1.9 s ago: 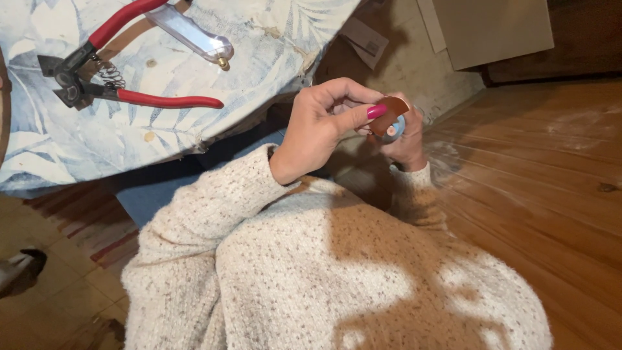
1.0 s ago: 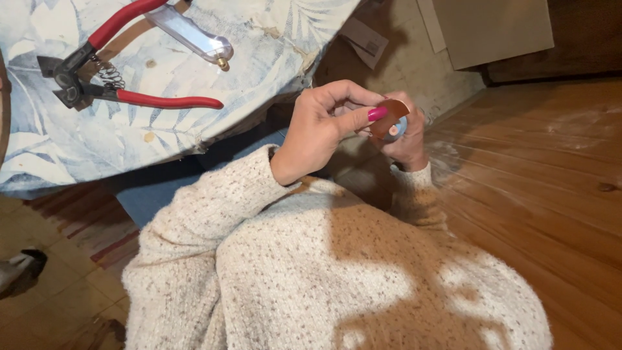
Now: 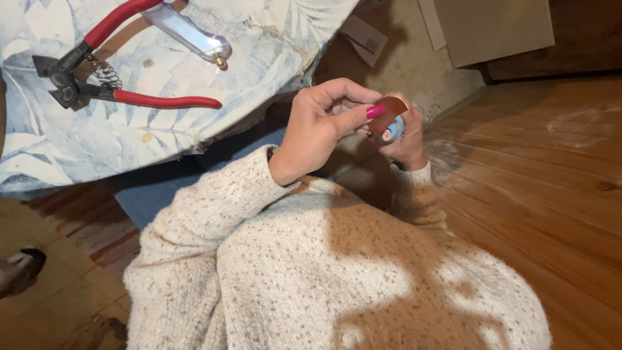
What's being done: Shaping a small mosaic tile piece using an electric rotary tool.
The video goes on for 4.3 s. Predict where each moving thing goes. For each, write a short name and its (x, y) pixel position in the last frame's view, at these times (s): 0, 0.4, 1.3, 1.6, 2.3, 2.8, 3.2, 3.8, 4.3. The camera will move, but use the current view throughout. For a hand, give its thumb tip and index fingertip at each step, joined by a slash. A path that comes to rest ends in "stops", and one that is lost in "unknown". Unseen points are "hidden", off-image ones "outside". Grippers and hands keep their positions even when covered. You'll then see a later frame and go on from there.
right hand: (361, 137)/(375, 108) (365, 128)/(382, 102) (360, 131)/(375, 108) (359, 132)/(376, 109) (359, 130)/(378, 102) (358, 135)/(374, 110) (363, 124)/(382, 103) stops

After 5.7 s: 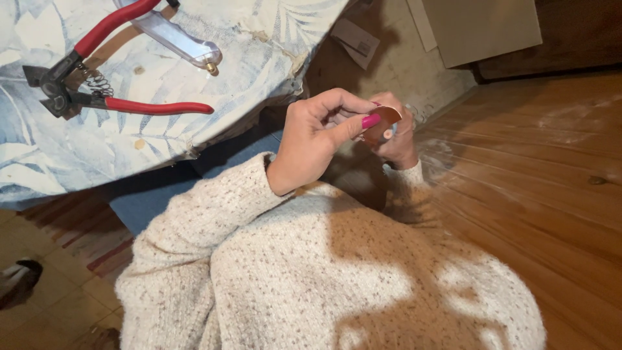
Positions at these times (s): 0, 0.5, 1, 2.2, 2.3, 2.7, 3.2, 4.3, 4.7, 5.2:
right hand: (355, 135)/(370, 108) (360, 125)/(375, 106) (361, 124)/(378, 105) (357, 137)/(372, 112) (358, 131)/(376, 107) (359, 124)/(376, 108) (362, 128)/(382, 103) (359, 130)/(381, 104) (362, 125)/(383, 104) (358, 135)/(371, 114)

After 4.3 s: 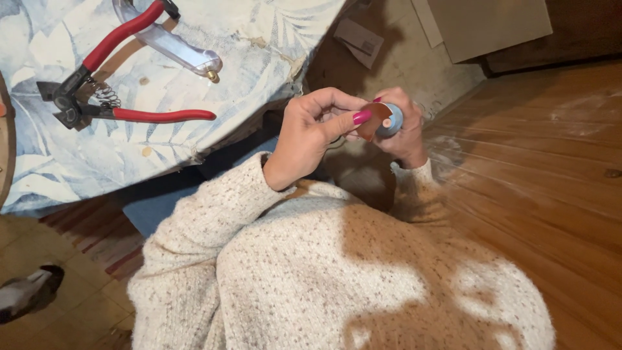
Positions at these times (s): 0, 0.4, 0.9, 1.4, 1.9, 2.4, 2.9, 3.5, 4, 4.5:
brown curved mosaic tile piece: (371, 119) (371, 119) (372, 115) (366, 103) (375, 112) (376, 117) stops
left hand: (364, 114)/(365, 105) (363, 116)/(364, 105) (364, 112)/(364, 101) (363, 108)/(358, 89) (368, 117)/(367, 100) (367, 120)/(366, 104) stops
right hand: (358, 129)/(377, 102) (361, 124)/(380, 102) (357, 134)/(368, 113) (366, 127)/(381, 104) (360, 132)/(374, 105) (358, 137)/(371, 104) (356, 140)/(370, 103) (356, 140)/(370, 104) stops

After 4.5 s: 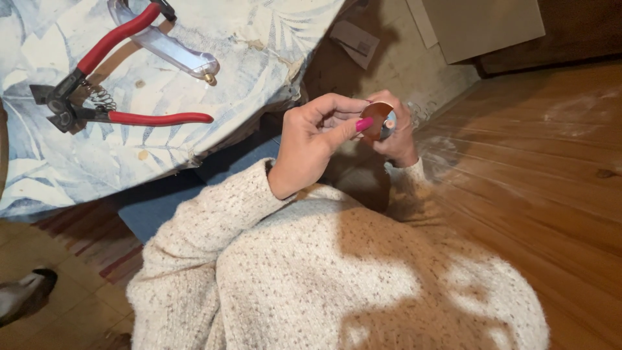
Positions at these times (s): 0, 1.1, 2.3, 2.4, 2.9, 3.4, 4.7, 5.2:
right hand: (356, 136)/(371, 107) (356, 136)/(371, 107) (357, 138)/(371, 110) (357, 134)/(369, 111) (357, 132)/(370, 107) (356, 139)/(368, 112) (357, 127)/(376, 101) (363, 130)/(380, 97)

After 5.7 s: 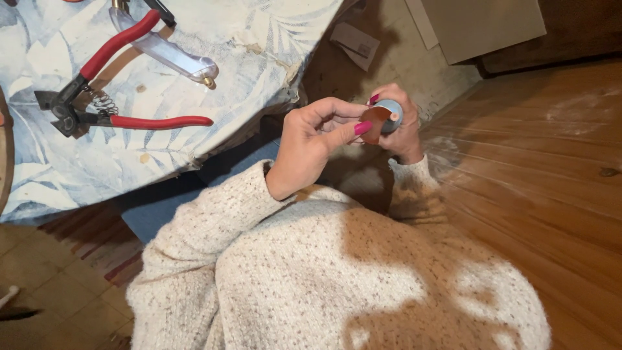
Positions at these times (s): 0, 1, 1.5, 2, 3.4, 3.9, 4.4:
brown curved mosaic tile piece: (373, 123) (373, 119) (373, 118) (372, 116) (370, 116) (368, 118) (358, 105)
blue electric rotary tool: (391, 115) (387, 124) (386, 127) (385, 129) (384, 127) (383, 129) (384, 115)
left hand: (365, 127)/(364, 112) (364, 121)/(364, 106) (363, 121)/(362, 105) (363, 121)/(362, 104) (361, 120)/(361, 104) (359, 120)/(360, 104) (353, 115)/(345, 87)
right hand: (357, 129)/(375, 99) (358, 132)/(368, 105) (357, 139)/(367, 108) (354, 139)/(364, 112) (353, 138)/(362, 108) (352, 137)/(362, 111) (359, 124)/(373, 102)

